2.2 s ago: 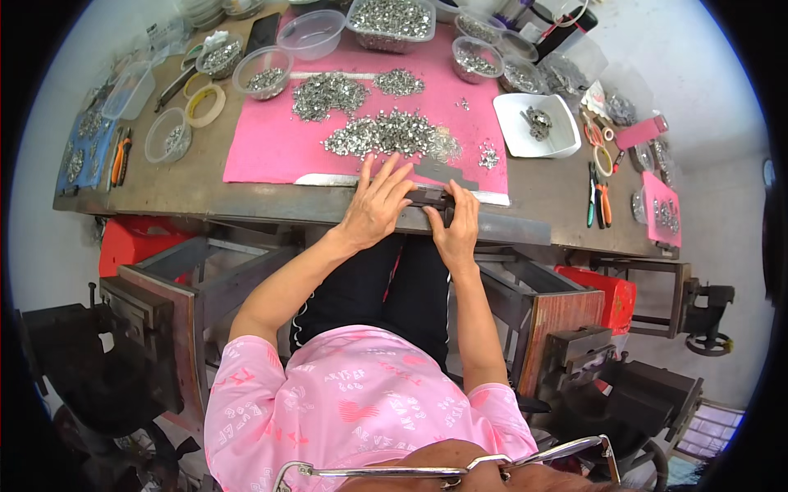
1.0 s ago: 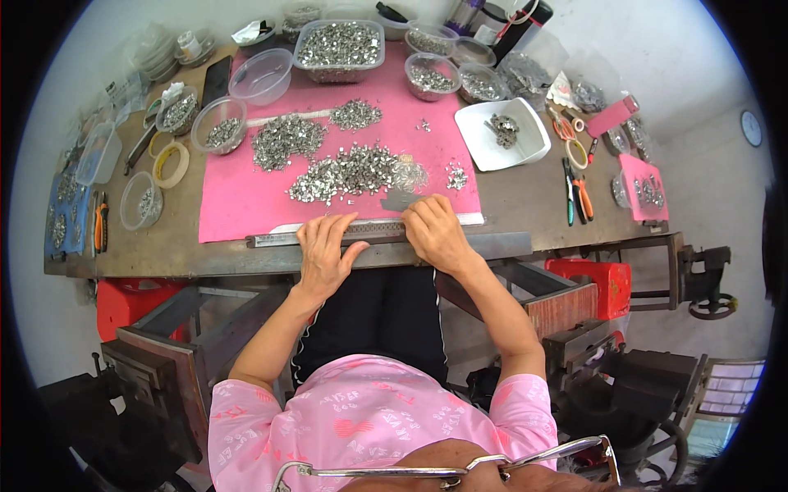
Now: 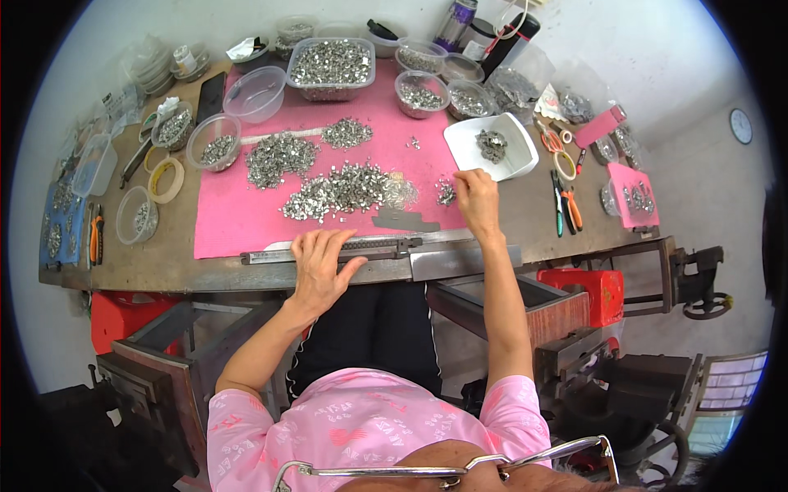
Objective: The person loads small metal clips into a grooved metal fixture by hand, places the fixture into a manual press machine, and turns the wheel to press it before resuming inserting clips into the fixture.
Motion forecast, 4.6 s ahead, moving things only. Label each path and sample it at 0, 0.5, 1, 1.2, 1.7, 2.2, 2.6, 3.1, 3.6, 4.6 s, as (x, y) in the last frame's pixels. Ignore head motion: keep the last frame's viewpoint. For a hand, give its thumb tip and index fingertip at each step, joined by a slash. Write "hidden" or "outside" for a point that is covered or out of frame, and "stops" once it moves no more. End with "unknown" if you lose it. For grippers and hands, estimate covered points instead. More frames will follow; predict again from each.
left hand: (360, 259)/(351, 231) (425, 179)/(429, 173) (435, 171)/(434, 167) (428, 172)/(425, 168) (380, 228)/(374, 223) (374, 226)/(371, 223) (371, 223)/(373, 221) (374, 247)/(372, 242) (373, 242)/(376, 234) (367, 239)/(365, 234)
right hand: (459, 180)/(459, 173) (446, 197)/(450, 196) (443, 222)/(447, 220) (403, 242)/(407, 238) (410, 240)/(409, 231) (433, 236)/(429, 220) (438, 217)/(438, 212) (424, 223)/(426, 220) (390, 249)/(389, 245) (446, 207)/(451, 208)

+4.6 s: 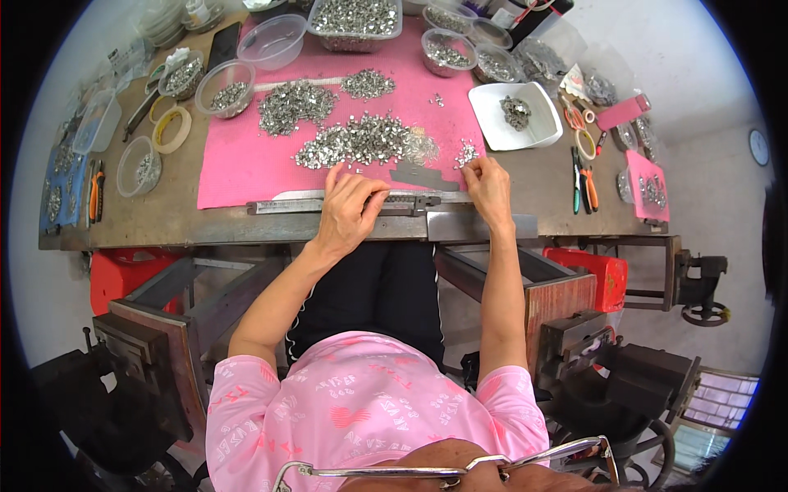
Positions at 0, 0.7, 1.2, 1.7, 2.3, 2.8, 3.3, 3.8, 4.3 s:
left hand: (382, 193)/(381, 188) (375, 195)/(376, 184) (383, 209)/(366, 171) (350, 187)/(347, 178) (333, 170)/(331, 164) (342, 174)/(337, 170) (333, 176)/(331, 172) (327, 175)/(323, 171) (354, 202)/(350, 195)
right hand: (465, 169)/(470, 171) (417, 202)/(419, 199) (413, 201)/(418, 194) (368, 183)/(366, 179) (367, 173)/(367, 169) (364, 172)/(366, 170) (368, 201)/(369, 196) (354, 171)/(354, 167) (350, 165)/(352, 163)

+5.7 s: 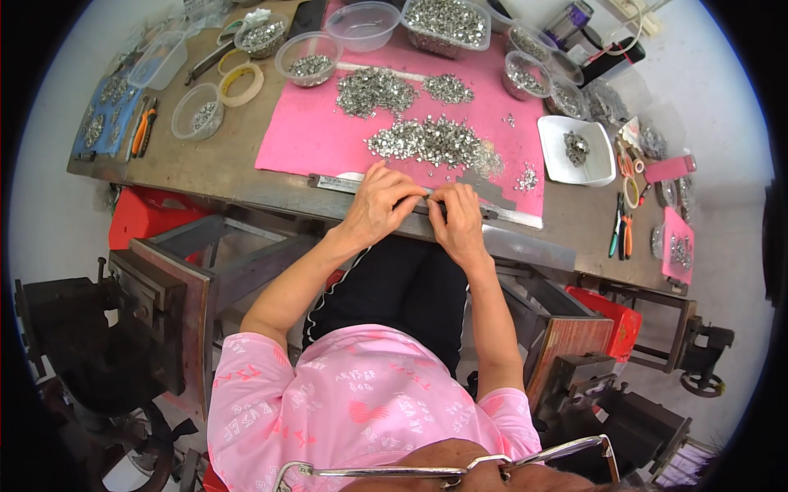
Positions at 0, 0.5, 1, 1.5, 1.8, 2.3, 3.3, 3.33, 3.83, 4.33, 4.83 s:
left hand: (414, 201)/(417, 193) (418, 202)/(419, 196) (419, 203)/(419, 196) (419, 201)/(420, 193) (417, 196)/(418, 188) (420, 203)/(422, 198) (430, 201)/(410, 161) (433, 204)/(413, 163) (397, 162)/(392, 159) (400, 158)/(397, 153) (409, 176)/(407, 174)
right hand: (431, 202)/(436, 198) (424, 164)/(423, 160) (431, 166)/(428, 160) (442, 194)/(443, 188) (440, 203)/(440, 197) (439, 202)/(440, 193) (440, 185)/(438, 175) (440, 181)/(437, 171) (437, 173)/(436, 167) (432, 170)/(428, 165) (428, 167)/(426, 164)

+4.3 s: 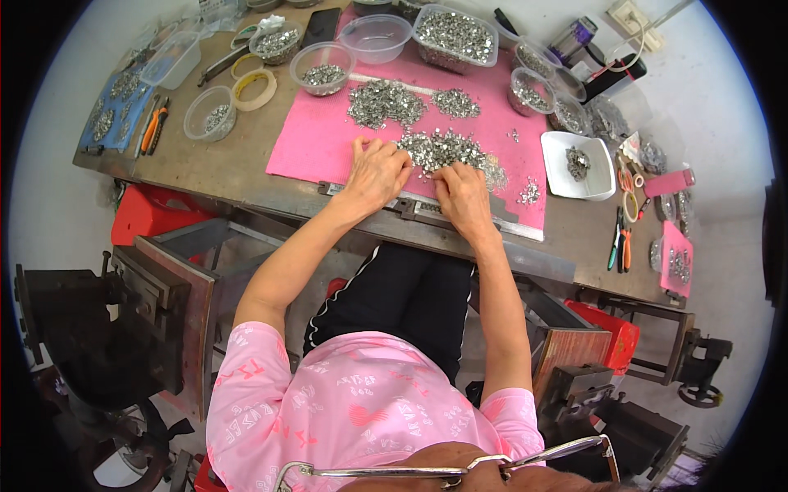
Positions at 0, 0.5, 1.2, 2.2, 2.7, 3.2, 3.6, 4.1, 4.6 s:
left hand: (407, 169)/(405, 165) (416, 187)/(414, 185) (436, 215)/(437, 208) (410, 177)/(407, 173) (415, 175)/(411, 171) (418, 181)/(412, 176) (416, 181)/(410, 177) (411, 177)/(409, 176) (449, 216)/(448, 209)
right hand: (438, 182)/(434, 177) (434, 179)/(433, 175) (437, 178)/(440, 177) (446, 199)/(446, 195) (438, 183)/(441, 181) (454, 217)/(457, 214) (433, 187)/(436, 183) (464, 198)/(466, 197) (460, 220)/(464, 216)

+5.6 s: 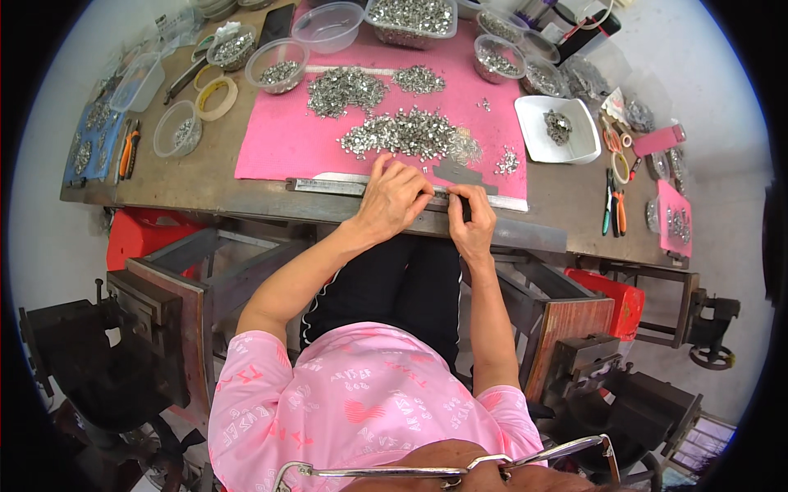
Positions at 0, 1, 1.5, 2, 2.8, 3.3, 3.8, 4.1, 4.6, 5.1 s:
short flat grey metal plate: (461, 172) (461, 172) (461, 172) (461, 172) (461, 172) (461, 172) (445, 164) (440, 145) hidden hidden
left hand: (427, 197)/(426, 191) (380, 205)/(366, 191) (381, 213)/(367, 200) (380, 211)/(367, 198) (382, 197)/(369, 185) (404, 192)/(413, 173) (402, 194)/(410, 167) (397, 191)/(402, 162) (415, 182)/(421, 153) (392, 168)/(391, 162)
right hand: (454, 197)/(454, 190) (442, 214)/(461, 200) (444, 216)/(462, 206) (444, 214)/(462, 204) (447, 199)/(452, 185) (471, 190)/(472, 184) (448, 171)/(448, 164) (438, 157)/(438, 143) (429, 170)/(431, 164) (438, 170)/(436, 162)

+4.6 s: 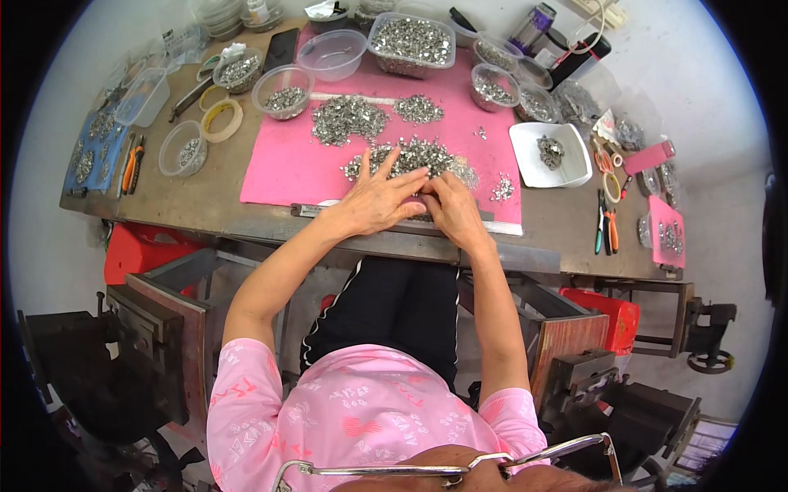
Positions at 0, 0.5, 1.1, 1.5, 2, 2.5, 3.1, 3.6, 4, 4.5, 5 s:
left hand: (416, 209)/(422, 181) (394, 195)/(393, 189) (405, 195)/(403, 191) (404, 200)/(401, 195) (406, 193)/(403, 189) (394, 214)/(392, 208) (399, 216)/(396, 205) (379, 194)/(377, 188) (387, 188)/(384, 183) (381, 189)/(378, 185) (378, 196)/(373, 193)
right hand: (430, 198)/(431, 191) (438, 198)/(436, 190) (432, 197)/(434, 192) (411, 219)/(414, 213) (437, 207)/(437, 201) (422, 208)/(426, 204) (418, 202)/(418, 197) (411, 195)/(414, 191) (419, 210)/(423, 209) (423, 209)/(423, 208) (427, 199)/(432, 198)

